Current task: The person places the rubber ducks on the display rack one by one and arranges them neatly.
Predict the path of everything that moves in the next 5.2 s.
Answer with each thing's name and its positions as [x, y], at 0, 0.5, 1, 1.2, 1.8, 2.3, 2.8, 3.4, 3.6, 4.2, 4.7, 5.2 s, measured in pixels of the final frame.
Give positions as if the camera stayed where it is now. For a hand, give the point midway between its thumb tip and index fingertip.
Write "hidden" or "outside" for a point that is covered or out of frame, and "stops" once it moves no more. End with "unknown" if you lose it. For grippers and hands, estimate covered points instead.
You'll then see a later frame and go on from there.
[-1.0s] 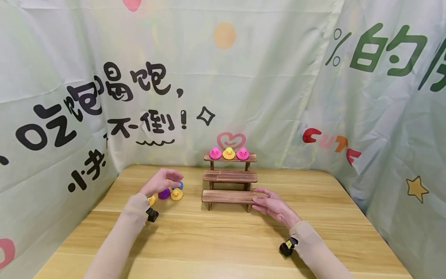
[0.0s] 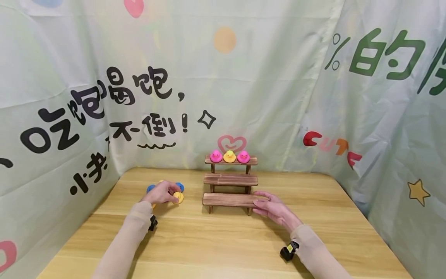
yellow rubber duck: [178, 198] [179, 194] [186, 190] [187, 188] [194, 180] [201, 175] [211, 174] [223, 174] [227, 174] [233, 175] [239, 175] [243, 176]
left hand: [182, 198] [185, 196] [192, 191] [194, 191] [200, 182] [204, 174] [215, 173] [228, 174] [232, 174] [239, 175] [247, 176] [250, 176]

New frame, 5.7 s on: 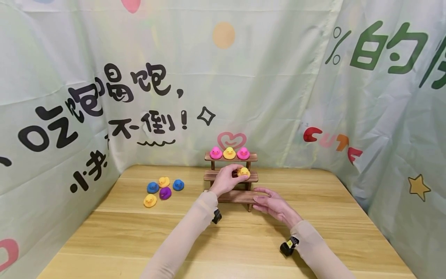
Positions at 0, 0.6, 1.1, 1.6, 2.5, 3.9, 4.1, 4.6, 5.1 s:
left hand: [250, 172] [251, 174] [245, 173] [232, 172] [206, 177] [170, 191] [169, 190] [168, 192] [168, 195]

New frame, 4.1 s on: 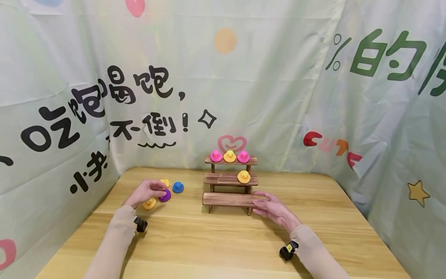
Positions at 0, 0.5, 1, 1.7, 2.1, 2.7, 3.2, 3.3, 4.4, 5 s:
purple rubber duck: [164, 195] [165, 195] [165, 195] [165, 195] [169, 188] [177, 183] [185, 179] [186, 178] [203, 175] [209, 175]
left hand: [169, 192] [168, 194] [168, 197] [168, 198] [172, 191] [181, 184] [190, 178] [191, 178] [208, 175] [214, 175]

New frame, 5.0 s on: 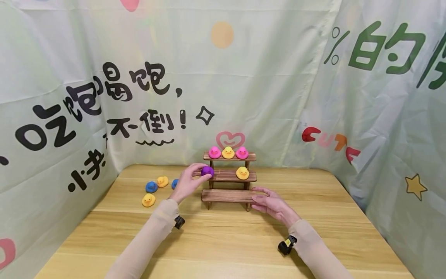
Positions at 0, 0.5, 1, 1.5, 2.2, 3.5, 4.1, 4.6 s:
purple rubber duck: [207, 172] [214, 174] [219, 172] [224, 172] [228, 172] stops
left hand: [213, 172] [220, 174] [224, 172] [230, 172] [234, 171] [235, 172] [232, 169] [220, 169]

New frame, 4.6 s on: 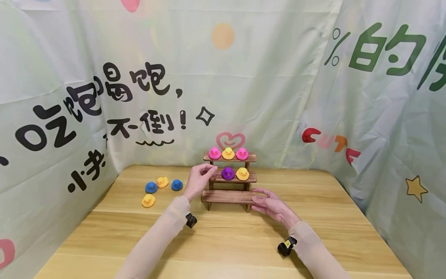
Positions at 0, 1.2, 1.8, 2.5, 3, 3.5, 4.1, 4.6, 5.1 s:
left hand: [220, 170] [191, 177] [179, 180] [164, 188] [157, 193] [152, 198] [152, 202] [151, 202] [154, 194]

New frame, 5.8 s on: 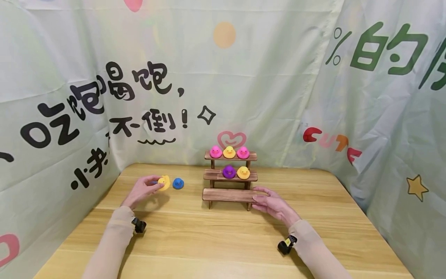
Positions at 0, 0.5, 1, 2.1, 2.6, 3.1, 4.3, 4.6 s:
yellow rubber duck: [164, 184] [174, 180] [181, 176] [195, 172] [202, 171] [210, 172] [215, 172] [215, 172]
left hand: [166, 183] [179, 179] [185, 175] [198, 171] [206, 171] [214, 170] [220, 171] [220, 171]

